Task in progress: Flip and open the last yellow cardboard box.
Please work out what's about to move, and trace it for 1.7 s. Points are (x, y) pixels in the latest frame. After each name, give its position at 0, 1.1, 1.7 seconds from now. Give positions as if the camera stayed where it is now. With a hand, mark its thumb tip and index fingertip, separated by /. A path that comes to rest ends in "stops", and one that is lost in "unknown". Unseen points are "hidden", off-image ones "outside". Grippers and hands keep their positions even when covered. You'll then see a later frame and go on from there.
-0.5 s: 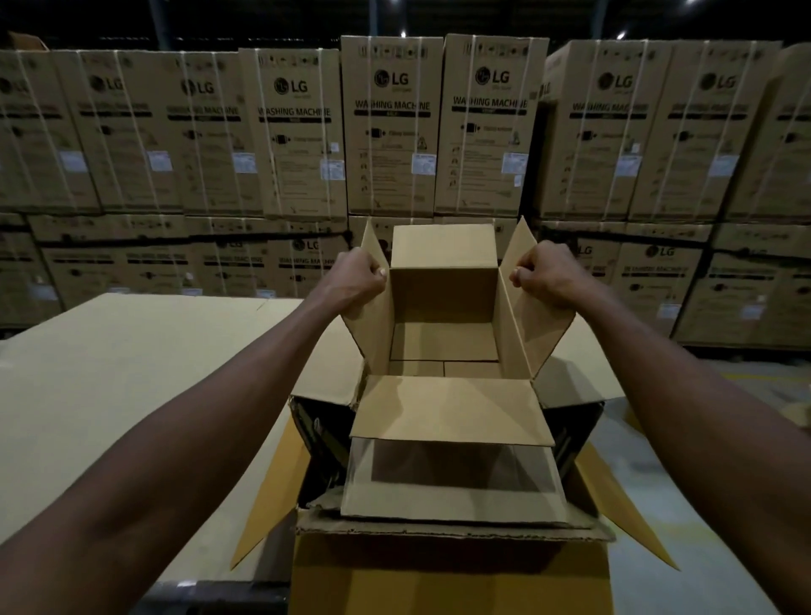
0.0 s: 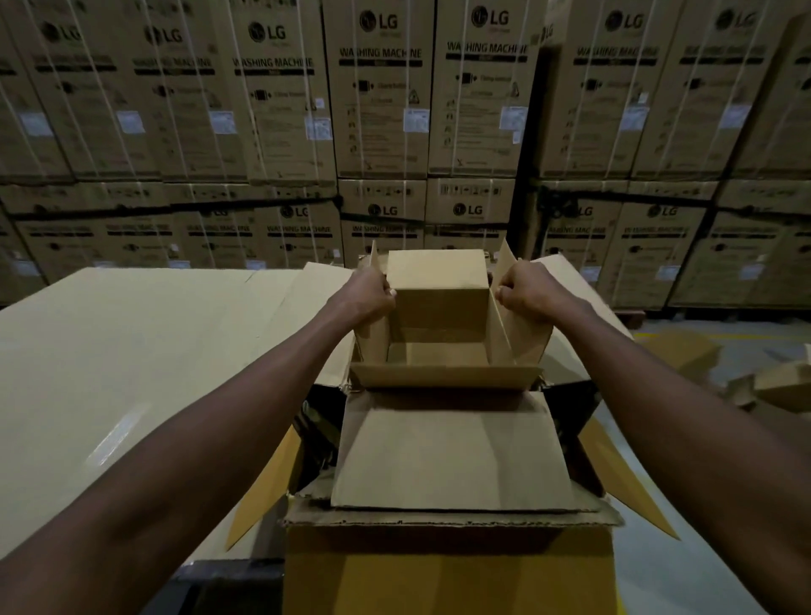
small open brown cardboard box: (438, 325) (430, 348) (432, 346)
left hand: (391, 290)/(387, 302) (399, 359)/(391, 363) (387, 354)/(380, 346)
right hand: (499, 289)/(500, 299) (482, 351)/(485, 357) (500, 349)/(500, 350)

